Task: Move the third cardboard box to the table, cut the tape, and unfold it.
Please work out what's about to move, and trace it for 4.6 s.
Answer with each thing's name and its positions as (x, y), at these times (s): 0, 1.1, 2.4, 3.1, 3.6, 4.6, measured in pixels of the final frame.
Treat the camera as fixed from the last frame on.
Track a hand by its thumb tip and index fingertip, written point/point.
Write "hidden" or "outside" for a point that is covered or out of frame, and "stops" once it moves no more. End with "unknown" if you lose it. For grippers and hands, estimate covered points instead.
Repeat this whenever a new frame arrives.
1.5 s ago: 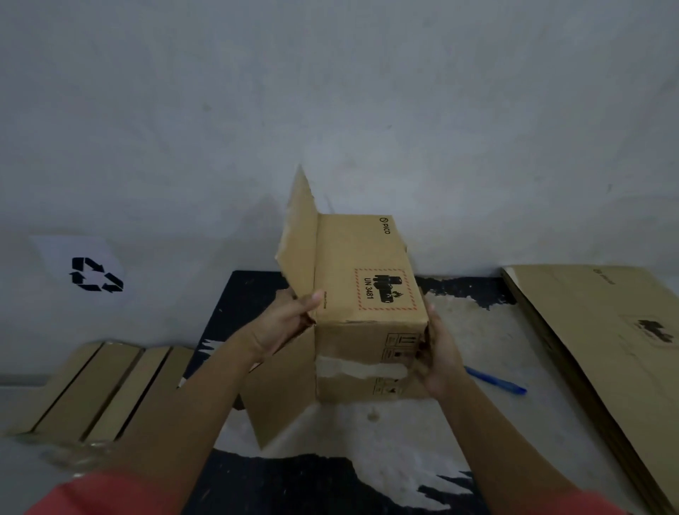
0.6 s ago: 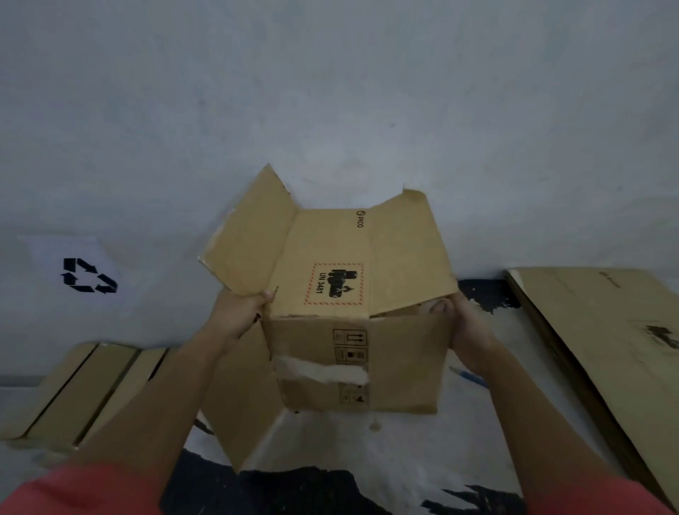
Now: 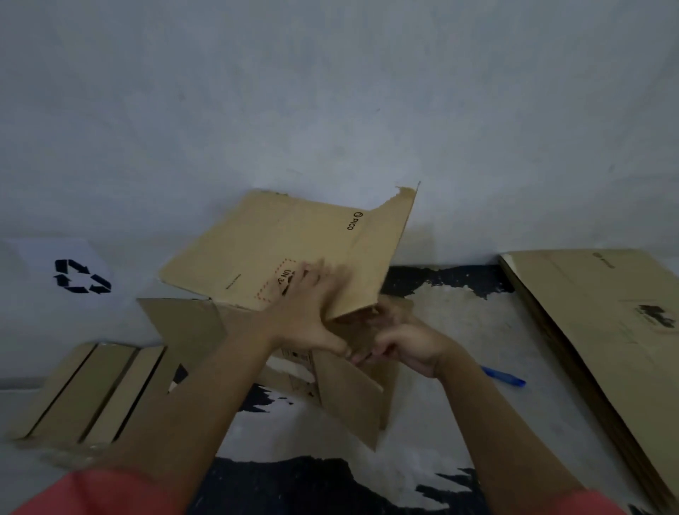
cardboard box with red-bordered battery mark: (292, 308) (306, 295) (304, 364) (304, 372) (336, 384) outside
left hand: (351, 349)/(344, 261) (386, 318)/(371, 266) (282, 339)/(254, 318) (266, 345)/(210, 341) (256, 349)/(225, 346) (531, 294)/(507, 293)
right hand: (369, 353)/(342, 300) (423, 240)/(418, 245) (373, 339)/(404, 332) (393, 348)/(403, 366) (425, 328)/(433, 345) outside

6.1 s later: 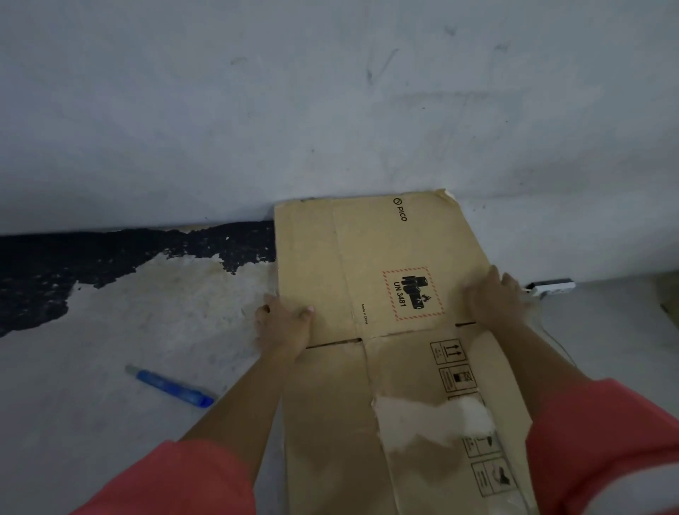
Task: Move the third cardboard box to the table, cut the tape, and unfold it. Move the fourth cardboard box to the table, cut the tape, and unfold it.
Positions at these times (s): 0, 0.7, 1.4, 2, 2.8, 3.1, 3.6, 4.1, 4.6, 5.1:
cardboard box with red-bordered battery mark: (408, 338) (395, 325) stops
left hand: (309, 304)/(263, 292) (24, 335)/(40, 318) outside outside outside outside outside outside outside outside
right hand: (466, 282)/(491, 271) (189, 287)/(226, 261) outside outside outside outside outside outside outside outside

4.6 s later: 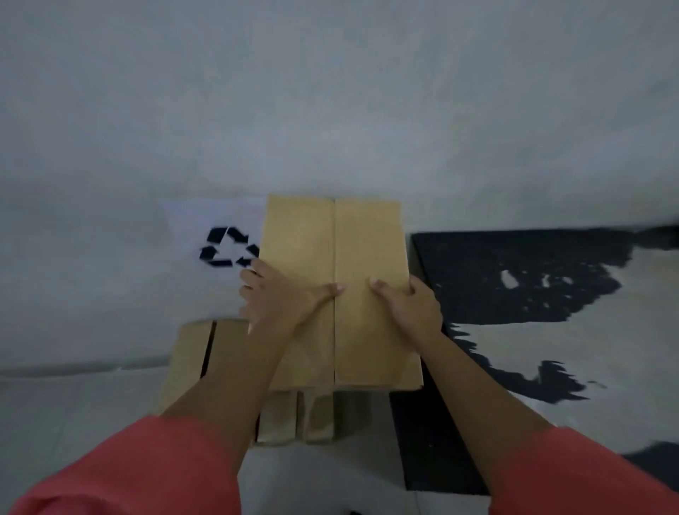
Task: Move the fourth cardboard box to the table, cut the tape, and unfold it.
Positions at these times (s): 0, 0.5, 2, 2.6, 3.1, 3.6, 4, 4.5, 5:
cardboard box with white label: (335, 292) (534, 233) outside outside outside outside outside outside outside
left hand: (345, 283)/(254, 258) (553, 208)/(397, 165) (674, 271)/(661, 271) (677, 271)/(662, 276) (587, 314)/(591, 325) outside outside outside outside
right hand: (372, 276)/(390, 276) (644, 231)/(607, 224) outside outside outside/(666, 252) outside outside outside outside

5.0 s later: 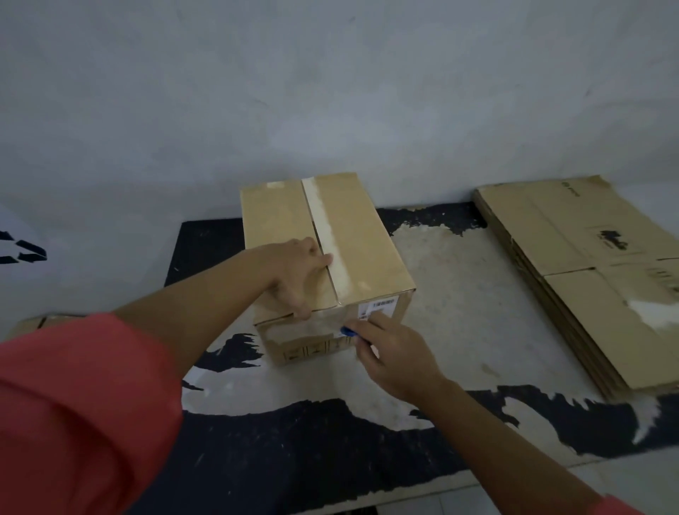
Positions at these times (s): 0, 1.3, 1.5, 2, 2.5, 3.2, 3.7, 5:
cardboard box with white label: (324, 265) (323, 267) (322, 266) (330, 278) (309, 273) (290, 259) (292, 264) (309, 265)
blue utility knife: (352, 332) (374, 328) (406, 321) (386, 247) (385, 211) (366, 253) (399, 257) (415, 258)
left hand: (306, 319)/(332, 251) (308, 318)/(331, 250) (306, 320)/(330, 249) (273, 320)/(324, 265) (301, 280)/(282, 258) (350, 291)/(304, 237) (356, 300)/(335, 237) (346, 303)/(335, 237)
right hand: (357, 336)/(346, 328) (366, 323)/(359, 318) (399, 320)/(396, 316) (385, 249)/(380, 242) (370, 227)/(385, 223) (354, 279)/(359, 280) (391, 261)/(388, 269) (381, 263)/(369, 261)

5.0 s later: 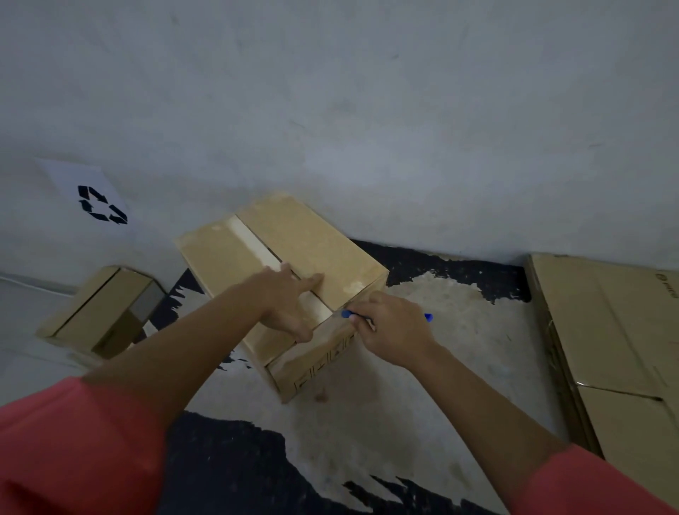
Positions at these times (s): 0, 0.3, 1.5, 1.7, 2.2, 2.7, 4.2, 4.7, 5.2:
cardboard box with white label: (284, 289) (287, 288) (276, 286) (271, 286) (267, 285) (274, 282) (281, 282) (307, 285) (299, 283)
blue utility knife: (366, 315) (367, 312) (291, 232) (248, 208) (224, 211) (257, 247) (411, 306) (406, 311) (399, 320)
left hand: (306, 338)/(323, 268) (310, 338)/(323, 267) (270, 296)/(261, 239) (266, 301)/(238, 232) (271, 301)/(240, 232) (269, 301)/(240, 235) (308, 273)/(266, 239) (316, 286)/(307, 235) (288, 255)/(294, 207)
right hand: (353, 308)/(346, 302) (357, 315)/(357, 316) (307, 237)/(307, 238) (271, 218)/(264, 209) (251, 216)/(235, 208) (276, 247)/(265, 243) (416, 315)/(421, 304) (302, 260)/(342, 238) (317, 222)/(334, 227)

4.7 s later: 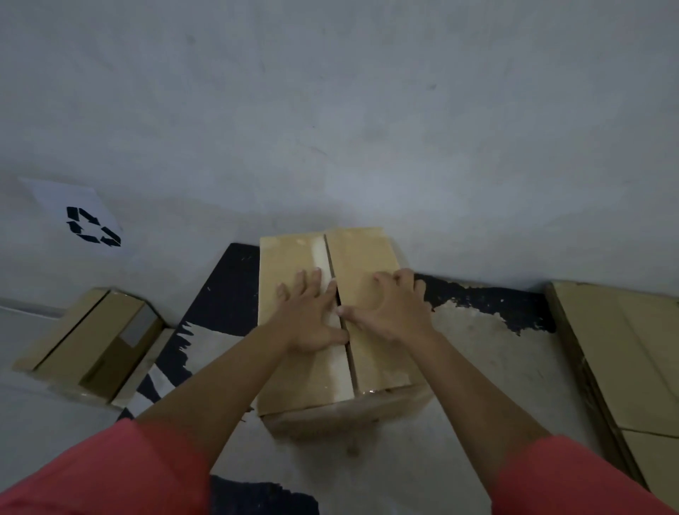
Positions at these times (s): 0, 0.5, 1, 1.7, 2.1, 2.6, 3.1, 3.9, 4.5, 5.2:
cardboard box with white label: (339, 329) (335, 332) (328, 340) (325, 332) (323, 329) (330, 342) (332, 355) (294, 317) (315, 311) (306, 310)
blue utility knife: (445, 354) (453, 371) (466, 397) stops
left hand: (350, 331)/(335, 273) (324, 302)/(326, 247) (191, 288)/(188, 242) (262, 260)/(271, 210) (289, 271)/(276, 213) (384, 349)/(388, 292) (409, 305)/(382, 236) (218, 283)/(105, 251) (395, 330)/(382, 268) (366, 344)/(357, 268)
right hand: (337, 305)/(373, 276) (357, 267)/(369, 267) (471, 288)/(470, 272) (392, 292)/(394, 290) (410, 386)/(455, 315) (479, 289)/(494, 298) (394, 209)/(389, 220) (407, 350)/(398, 354) (436, 291)/(410, 295) (365, 421)/(357, 404)

